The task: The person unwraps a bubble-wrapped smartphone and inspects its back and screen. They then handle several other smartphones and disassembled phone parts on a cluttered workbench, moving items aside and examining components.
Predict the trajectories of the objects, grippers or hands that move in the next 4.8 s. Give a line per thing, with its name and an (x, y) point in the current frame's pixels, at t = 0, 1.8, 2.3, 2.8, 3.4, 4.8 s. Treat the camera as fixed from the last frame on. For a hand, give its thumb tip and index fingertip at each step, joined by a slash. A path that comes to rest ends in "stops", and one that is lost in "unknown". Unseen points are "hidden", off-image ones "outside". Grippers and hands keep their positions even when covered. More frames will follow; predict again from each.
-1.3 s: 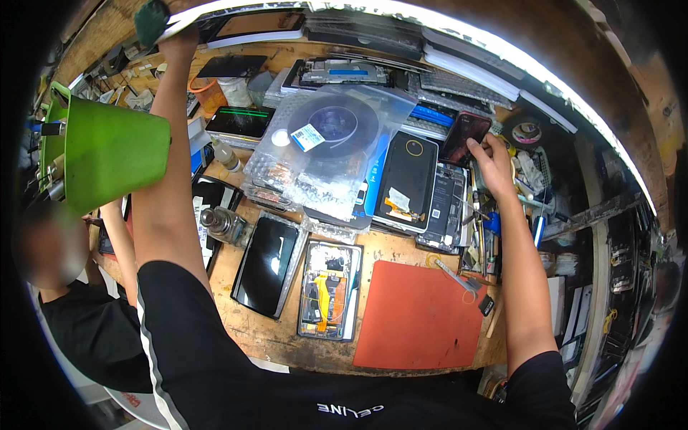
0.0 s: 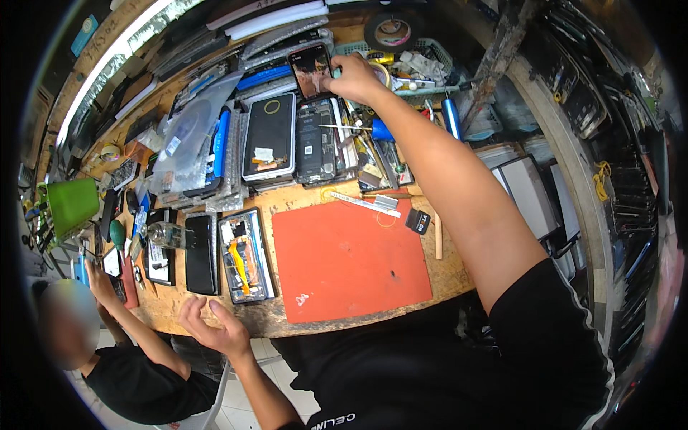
white iPhone body: hidden (159, 245) (157, 239) (157, 239) (145, 241) (249, 292)
left hand: (205, 302)/(198, 298) (161, 263)/(157, 259) (170, 245)/(150, 238) (172, 245)/(149, 237) (136, 240)/(141, 236) (209, 318)/(259, 271)
right hand: (318, 82)/(331, 68) (328, 193)/(325, 184) (337, 216)/(332, 210) (336, 224)/(330, 219) (339, 215)/(336, 211) (336, 222)/(335, 218)

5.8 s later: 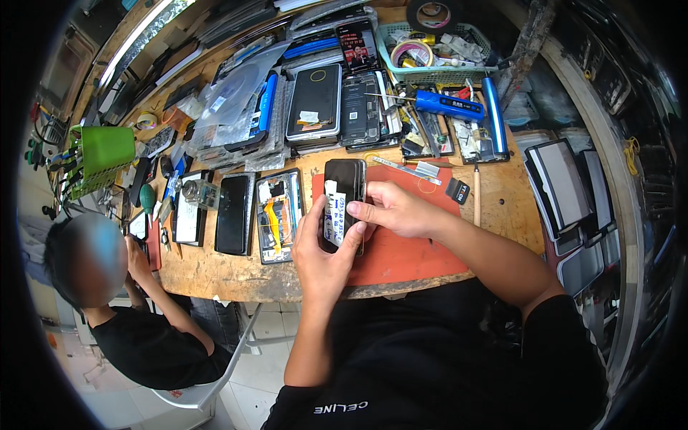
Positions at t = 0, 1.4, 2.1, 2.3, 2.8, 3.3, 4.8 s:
white iPhone body: (353, 206) (401, 198) (398, 231) (392, 233) (391, 245) (380, 255) (380, 255)
gray-backed phone screen: (340, 204) (346, 262) (289, 206) (285, 197) (277, 204) stops
blue-backed phone screen: hidden (399, 198) (393, 232) (387, 234) (387, 242) (373, 216) (366, 211)
left hand: (358, 225)/(320, 198) (322, 249)/(328, 245) (267, 196)/(266, 195) (257, 190)/(256, 186) (367, 275)/(359, 226) (340, 237)/(339, 222) (330, 237)/(325, 217)
right hand: (348, 206)/(340, 210) (383, 193)/(375, 188) (385, 228)/(369, 219) (380, 233)/(370, 215) (402, 232)/(387, 199) (432, 210)/(425, 181) (389, 245)/(392, 237)

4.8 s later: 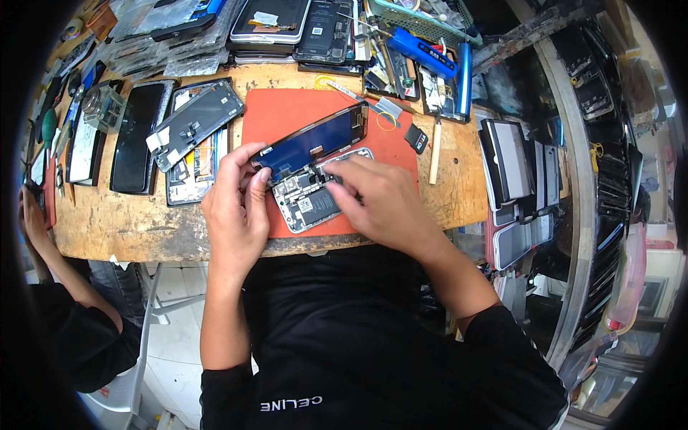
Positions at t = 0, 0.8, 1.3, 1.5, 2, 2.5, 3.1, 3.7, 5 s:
white iPhone body: (317, 199) (317, 199) (317, 199) (317, 199) (317, 199) (324, 197) (315, 118) (225, 135) (82, 154)
gray-backed phone screen: (196, 125) (196, 125) (196, 125) (196, 125) (196, 125) (196, 125) (196, 125) (196, 125) (207, 116)
blue-backed phone screen: (312, 143) (306, 146) (302, 148) (302, 147) (306, 149) (261, 116) (278, 229) hidden (350, 177)
left hand: (260, 172)/(257, 145) (260, 174)/(259, 135) (257, 169)/(256, 129) (251, 169)/(255, 139) (251, 172)/(257, 148) (195, 167)/(189, 139) (221, 177)/(227, 163) (235, 155)/(234, 128) (199, 146)/(189, 89)
right hand: (334, 188)/(339, 179) (318, 190)/(330, 174) (314, 183)/(325, 176) (318, 182)/(327, 175) (319, 186)/(325, 178) (332, 207)/(331, 154) (324, 147)/(342, 117) (249, 193)/(253, 115) (368, 220)/(384, 171)

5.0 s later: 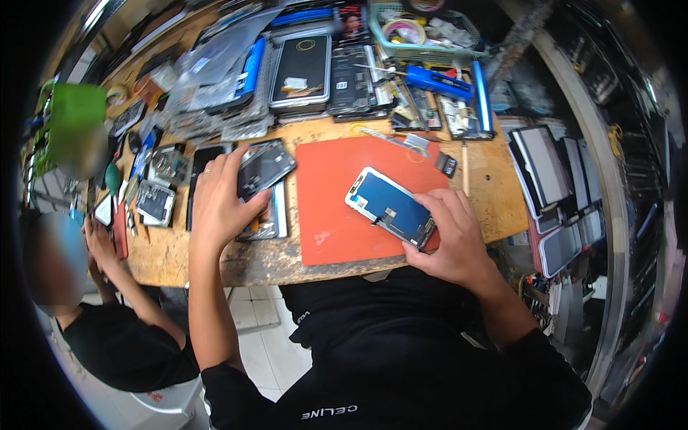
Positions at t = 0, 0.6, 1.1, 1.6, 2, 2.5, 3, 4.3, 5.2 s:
gray-backed phone screen: (264, 169) (340, 243) (301, 236) (191, 268) (305, 254) (311, 259) (336, 270) (377, 246) (380, 246)
blue-backed phone screen: (390, 207) (415, 204) (453, 186) (506, 173) (433, 196) (432, 207) (430, 203) (411, 203) (411, 203)
brass precision screwdriver: hidden (417, 136) (417, 136) (417, 136) (417, 136) (417, 136) (417, 136) (419, 137) (433, 141)
left hand: (261, 194)/(245, 149) (310, 274)/(328, 220) (284, 270)/(285, 218) (197, 291)/(165, 251) (303, 288)/(288, 234) (315, 287)/(291, 235) (337, 301)/(319, 245) (314, 225)/(315, 218) (335, 234)/(336, 225)
right hand: (411, 243)/(417, 199) (433, 237)/(441, 202) (472, 229)/(484, 190) (506, 214)/(516, 172) (451, 256)/(468, 196) (451, 264)/(466, 206) (448, 250)/(468, 200) (424, 154)/(433, 144) (428, 136)/(430, 131)

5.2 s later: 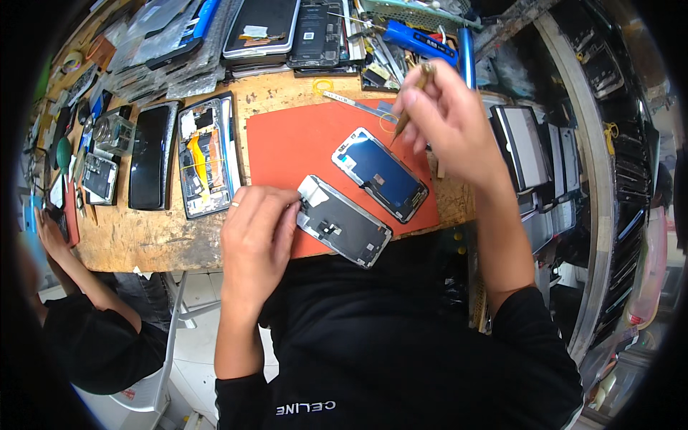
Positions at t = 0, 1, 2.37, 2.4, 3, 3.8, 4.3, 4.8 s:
gray-backed phone screen: (342, 221) (329, 228) (317, 206) (317, 206) (318, 206) (318, 205) (323, 219) (314, 222)
white paper label: hidden hidden (297, 183) (296, 183) (295, 180) (287, 175) (289, 173) (199, 191)
left hand: (291, 207)/(291, 197) (298, 192)/(292, 184) (285, 176)/(283, 178) (285, 176)/(282, 178) (284, 170)/(281, 169) (268, 164)/(263, 157) (268, 155)/(269, 158) (164, 197)/(174, 196)
right hand: (407, 99)/(410, 93) (361, 231)/(360, 225) (329, 235)/(308, 205) (329, 235)/(308, 205) (328, 234)/(307, 203) (332, 234)/(307, 202) (327, 259)/(343, 183) (328, 247)/(330, 189)

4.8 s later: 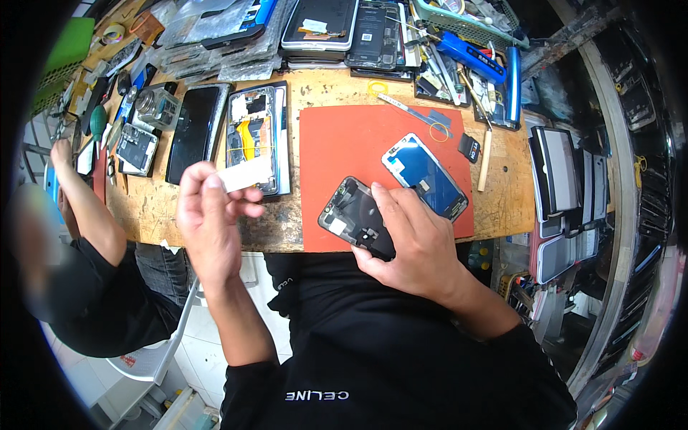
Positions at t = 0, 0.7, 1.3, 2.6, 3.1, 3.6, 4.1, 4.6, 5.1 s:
gray-backed phone screen: (357, 218) (355, 217) (355, 217) (355, 219) (355, 220) (354, 209) (366, 220) (373, 214) (371, 215)
brass precision screwdriver: hidden (412, 153) (364, 170) hidden hidden hidden (335, 176) (351, 164) hidden
white paper label: (245, 174) (267, 287) hidden hidden hidden hidden hidden hidden hidden
left hand: (208, 176)/(218, 176) (258, 272)/(259, 273) (214, 195)/(212, 195) (326, 199)/(324, 190) (322, 199)/(308, 177) (325, 189)/(321, 187) (326, 194)/(323, 189) (324, 194)/(320, 190) (322, 187)/(319, 185)
right hand: (366, 245)/(378, 188) (444, 142)/(442, 126) (369, 166)/(362, 147) (350, 172)/(344, 163) (340, 172)/(335, 163) (356, 186)/(328, 173) (349, 170)/(355, 155) (360, 151)/(362, 139) (346, 155)/(359, 146)

